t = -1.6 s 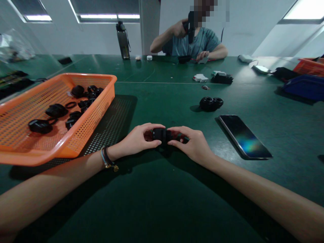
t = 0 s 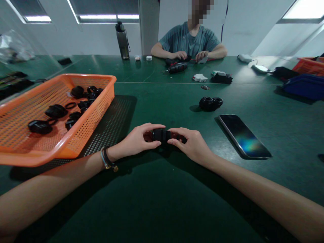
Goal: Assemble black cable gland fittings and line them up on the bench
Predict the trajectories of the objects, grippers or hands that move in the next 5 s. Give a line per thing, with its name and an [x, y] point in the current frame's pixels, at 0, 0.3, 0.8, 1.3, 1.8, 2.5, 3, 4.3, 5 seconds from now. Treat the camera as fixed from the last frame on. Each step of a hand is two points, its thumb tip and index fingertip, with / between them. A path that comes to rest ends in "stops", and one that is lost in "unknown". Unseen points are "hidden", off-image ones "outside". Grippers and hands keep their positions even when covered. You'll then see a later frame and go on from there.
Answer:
left hand: [161, 143]/[165, 129] [161, 143]/[165, 129] [161, 143]/[165, 129] [161, 144]/[165, 129] [161, 144]/[166, 128] [163, 145]/[166, 132] [164, 146]/[166, 134] stops
right hand: [167, 139]/[164, 133] [167, 139]/[164, 133] [169, 142]/[164, 133] [168, 141]/[164, 133] [168, 140]/[165, 135] [165, 143]/[163, 133] [166, 143]/[163, 134] [165, 145]/[163, 135] [164, 146]/[162, 138]

